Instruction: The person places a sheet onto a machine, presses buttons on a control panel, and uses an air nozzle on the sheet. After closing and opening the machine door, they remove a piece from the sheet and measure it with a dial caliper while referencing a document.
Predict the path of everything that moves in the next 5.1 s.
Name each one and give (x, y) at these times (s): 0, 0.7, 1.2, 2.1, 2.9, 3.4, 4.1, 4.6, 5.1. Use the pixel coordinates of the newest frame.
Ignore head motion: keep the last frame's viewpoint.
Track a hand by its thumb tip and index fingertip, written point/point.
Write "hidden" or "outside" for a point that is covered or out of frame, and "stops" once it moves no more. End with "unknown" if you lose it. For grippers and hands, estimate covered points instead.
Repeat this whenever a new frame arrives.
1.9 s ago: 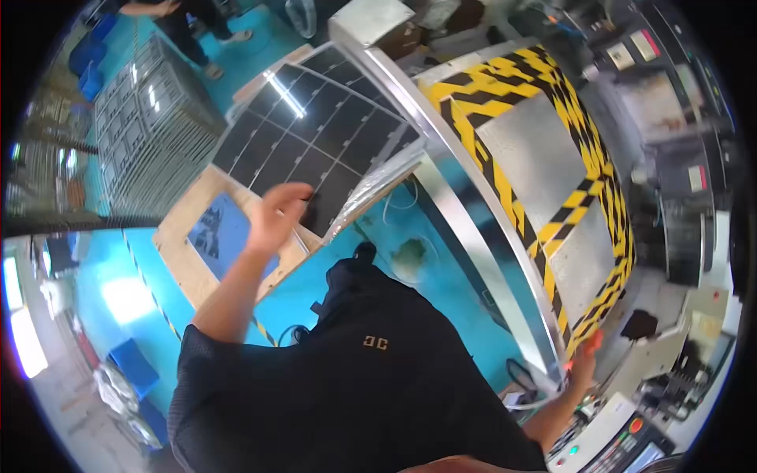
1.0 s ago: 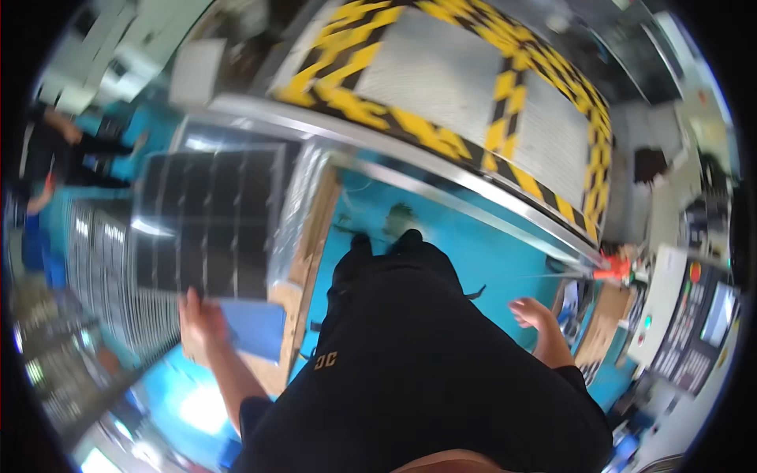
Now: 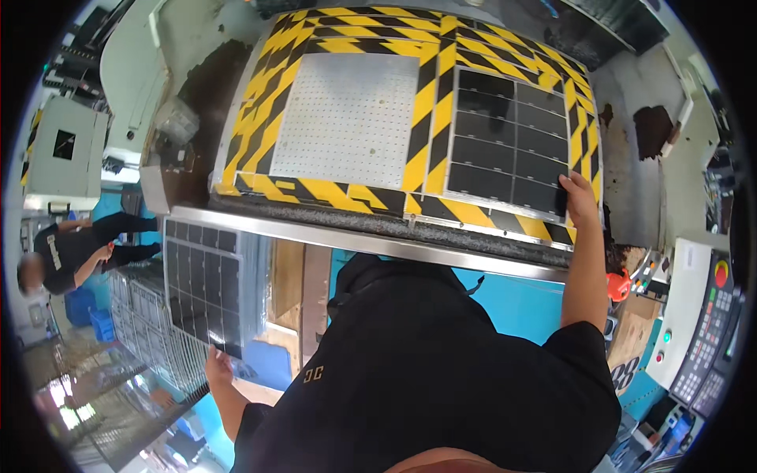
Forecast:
black gridded sheet: (205, 287) (290, 140) (327, 114) (335, 119) (355, 126) (357, 126) (341, 121) (344, 109) (345, 110)
left hand: (208, 345)/(216, 348) (204, 180)/(210, 170) (282, 148)/(292, 121) (283, 169)/(300, 136) unknown
right hand: (563, 176)/(562, 171) (409, 146)/(402, 140) (423, 150)/(429, 143) (427, 156)/(433, 150) stops

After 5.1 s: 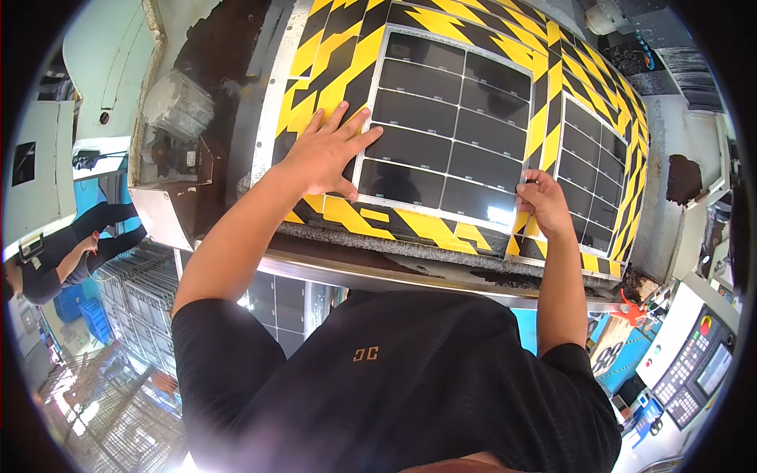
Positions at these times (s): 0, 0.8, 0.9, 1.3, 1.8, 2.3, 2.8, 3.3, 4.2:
black gridded sheet: (596, 173) (596, 173) (596, 173) (596, 173) (596, 173) (596, 173) (591, 193) stops
black gridded sheet: (455, 123) (449, 138) (449, 137) (448, 137) (465, 135) stops
left hand: (350, 192)/(379, 129) (332, 189)/(367, 127) (331, 188)/(367, 127) unknown
right hand: (520, 185)/(522, 177) (499, 179)/(519, 149) (499, 179)/(519, 149) (495, 179)/(516, 148) (559, 189)/(580, 165) (626, 212)/(619, 205) (625, 219)/(615, 209) (603, 213)/(604, 214) (603, 213)/(605, 214)

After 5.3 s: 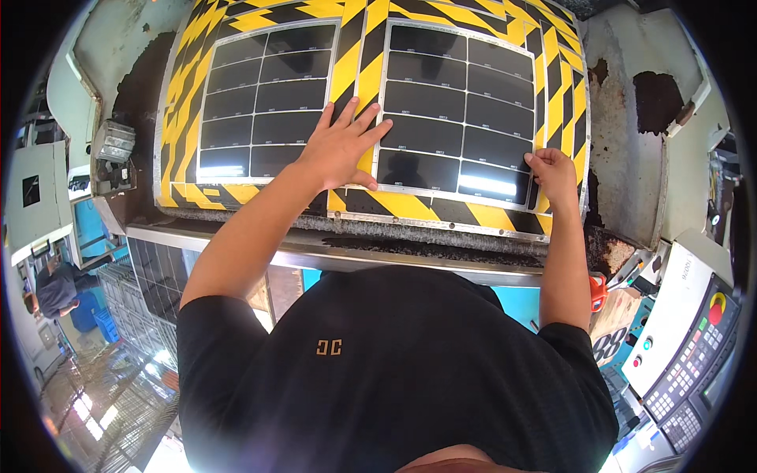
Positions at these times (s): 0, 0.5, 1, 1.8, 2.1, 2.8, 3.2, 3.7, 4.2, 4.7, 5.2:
black gridded sheet: (465, 109) (462, 110) (456, 121) (463, 120) (473, 80) stops
left hand: (371, 187)/(389, 121) (369, 184)/(387, 121) (356, 183)/(379, 121) (366, 169)/(389, 121) unknown
right hand: (527, 155)/(532, 158) (526, 153)/(539, 154) (508, 161)/(533, 131) (516, 166)/(540, 138) (622, 208)/(636, 177) (626, 250)/(648, 250) (602, 253)/(621, 256) (603, 230)/(628, 242) (615, 231)/(644, 236) (613, 237)/(641, 241) (606, 230)/(630, 241)

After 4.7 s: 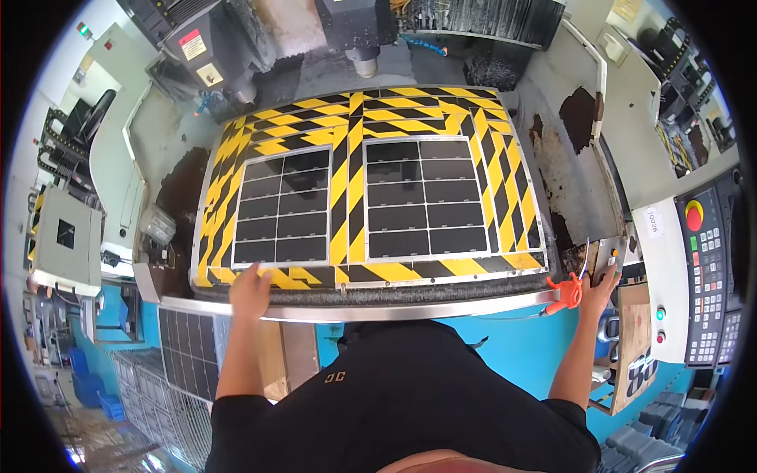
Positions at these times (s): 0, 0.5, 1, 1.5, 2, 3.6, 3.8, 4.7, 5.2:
blue coolant hose with orange nozzle: (426, 46) (426, 46) (426, 46) (426, 46) (426, 46) (426, 46) (435, 69) (410, 86) (410, 91)
left hand: (266, 274)/(258, 265) (231, 277)/(229, 273) (236, 270)/(230, 268) (238, 269)/(230, 266) (238, 268)/(231, 265) (239, 335)/(238, 330) stops
right hand: (589, 275)/(617, 264) (578, 272)/(606, 270) (614, 262)/(636, 267) (611, 268)/(633, 272) (685, 285)/(702, 296) (469, 89)/(484, 77) (445, 87)/(460, 71) (393, 92)/(387, 103) (391, 93)/(386, 104)

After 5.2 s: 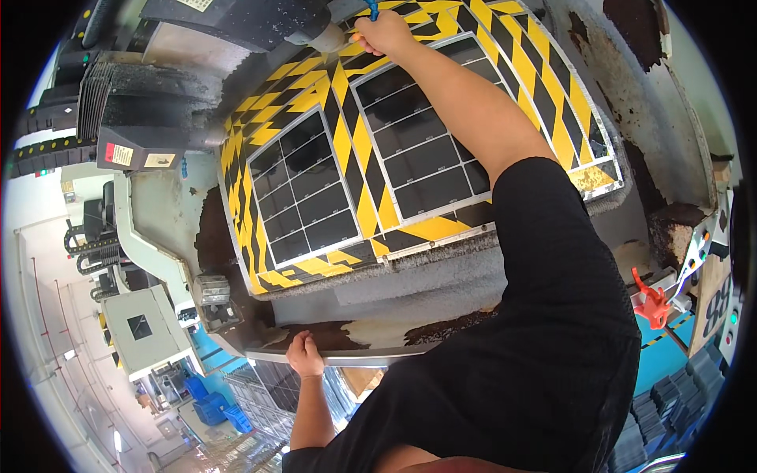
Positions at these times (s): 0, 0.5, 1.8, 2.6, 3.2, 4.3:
blue coolant hose with orange nozzle: (184, 168) (184, 168) (184, 149) (195, 139) stops
left hand: (308, 337)/(308, 333) (307, 335)/(308, 332) (200, 147)/(190, 153) (205, 130)/(227, 133) (223, 123)/(233, 130) (221, 126)/(231, 131)
right hand: (356, 24)/(358, 38) (356, 28)/(359, 41) (580, 273)/(599, 257) (586, 278)/(598, 260) (583, 277)/(594, 258) (577, 278)/(583, 272)

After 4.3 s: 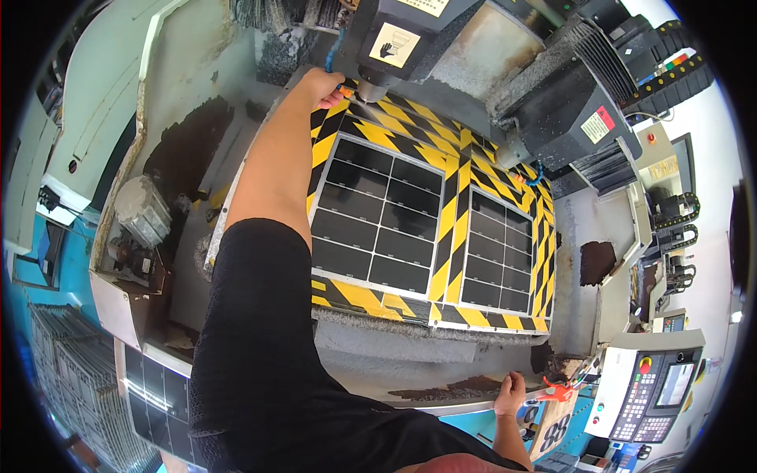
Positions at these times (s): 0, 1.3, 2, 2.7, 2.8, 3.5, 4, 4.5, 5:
blue coolant hose with orange nozzle: (332, 57) (332, 67) (333, 68) (330, 63) (330, 63) (332, 68) (335, 71) (390, 114) (390, 114)
left hand: (345, 74)/(340, 88) (311, 103)/(305, 110) (350, 81)/(343, 88) (343, 79)/(334, 87) (343, 79)/(334, 86) (341, 82)/(335, 89) (345, 90)/(334, 101) (319, 253)/(308, 249) (332, 387)/(331, 361)
right hand: (508, 377)/(509, 375) (510, 369)/(510, 367) (513, 375)/(514, 377) (512, 376)/(511, 378) (511, 376)/(510, 378) (510, 375)/(509, 376) (510, 375)/(509, 376) (530, 396)/(522, 390) (573, 364)/(573, 355)

